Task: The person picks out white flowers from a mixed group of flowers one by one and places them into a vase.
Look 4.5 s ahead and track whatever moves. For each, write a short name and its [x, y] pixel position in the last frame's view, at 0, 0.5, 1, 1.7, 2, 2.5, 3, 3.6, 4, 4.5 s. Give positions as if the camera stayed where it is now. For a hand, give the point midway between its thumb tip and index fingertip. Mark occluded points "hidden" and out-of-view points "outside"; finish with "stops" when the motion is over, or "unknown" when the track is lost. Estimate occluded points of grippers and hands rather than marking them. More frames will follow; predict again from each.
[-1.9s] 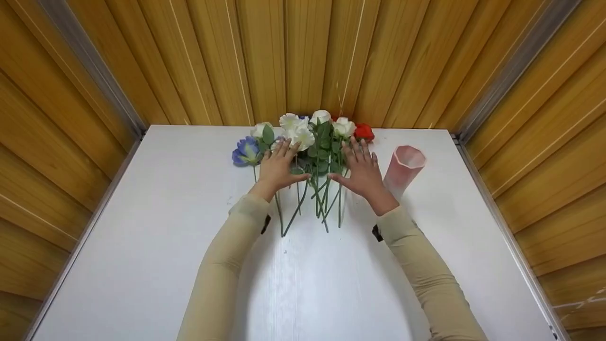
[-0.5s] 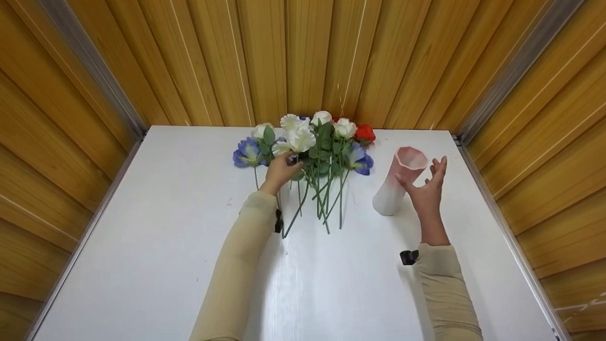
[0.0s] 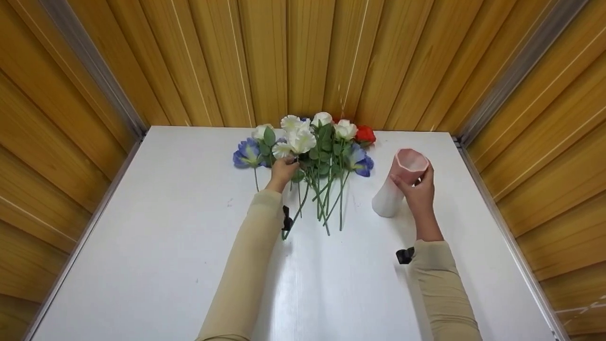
white iris flower: [300, 144] [301, 145] [301, 145] [299, 145] [299, 144] [299, 136] [301, 119] [324, 87] [340, 69] [373, 32]
left hand: [303, 163] [303, 167] [303, 168] [303, 169] [303, 168] [302, 159] [304, 142] [324, 116] [340, 101] [371, 73]

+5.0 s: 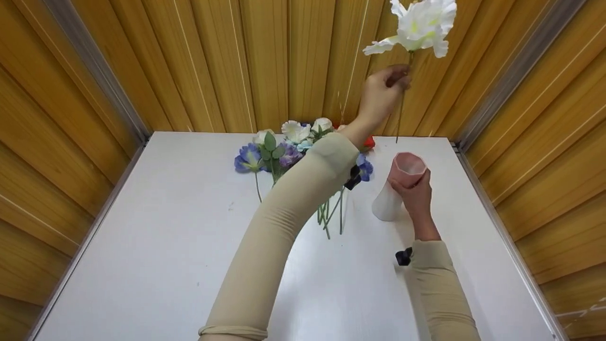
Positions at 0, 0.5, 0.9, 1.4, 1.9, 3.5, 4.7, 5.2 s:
white iris flower: [419, 36] [448, 73] [453, 93] [447, 116] [449, 137] [439, 161] [415, 160] [415, 160]
left hand: [416, 78] [439, 110] [441, 128] [437, 147] [435, 162] [421, 184] [318, 123] [287, 142]

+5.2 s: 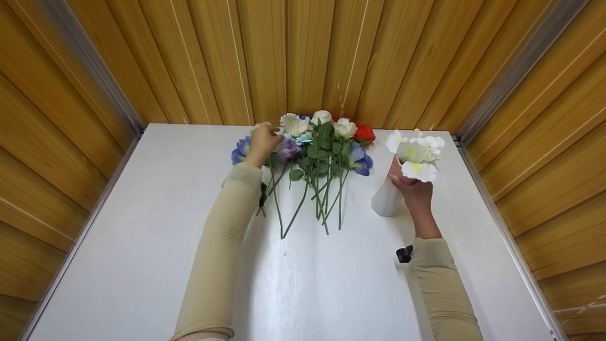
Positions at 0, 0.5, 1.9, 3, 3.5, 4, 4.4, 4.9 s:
white rose with leafy stem: [269, 145] [269, 145] [267, 145] [264, 140] [264, 133] [271, 122] [287, 110] [315, 84]
left hand: [285, 136] [274, 155] [277, 175] [273, 166] [272, 156] [278, 145] [291, 136] [314, 113]

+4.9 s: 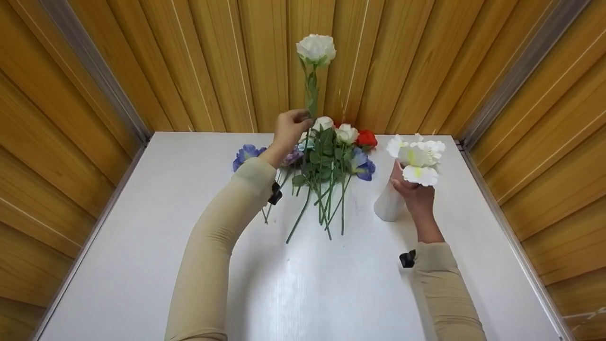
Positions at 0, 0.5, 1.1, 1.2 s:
white rose with leafy stem: [312, 91] [327, 74] [349, 55] [356, 50]
left hand: [316, 119] [330, 105] [354, 93] [361, 90]

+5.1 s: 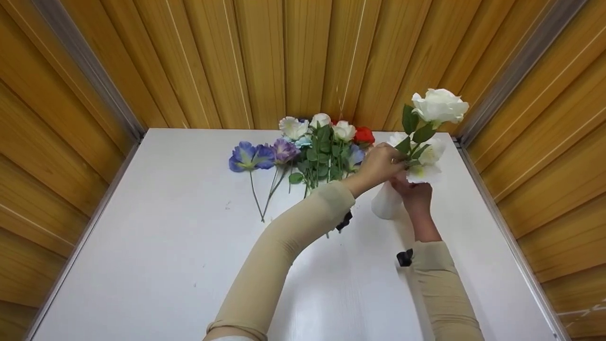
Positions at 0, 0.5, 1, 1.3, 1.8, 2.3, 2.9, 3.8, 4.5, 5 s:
white rose with leafy stem: [425, 130] [432, 138] [448, 138] stops
left hand: [411, 164] [417, 172] [388, 155] [354, 144] [320, 147] [322, 165] [322, 176] [320, 178] [322, 179] [321, 169]

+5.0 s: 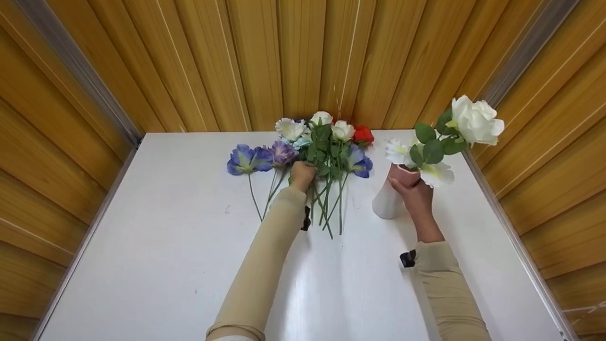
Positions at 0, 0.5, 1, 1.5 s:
white rose with leafy stem: [319, 142] [316, 137] [317, 114] [344, 77]
left hand: [321, 170] [319, 163] [326, 148] [348, 121]

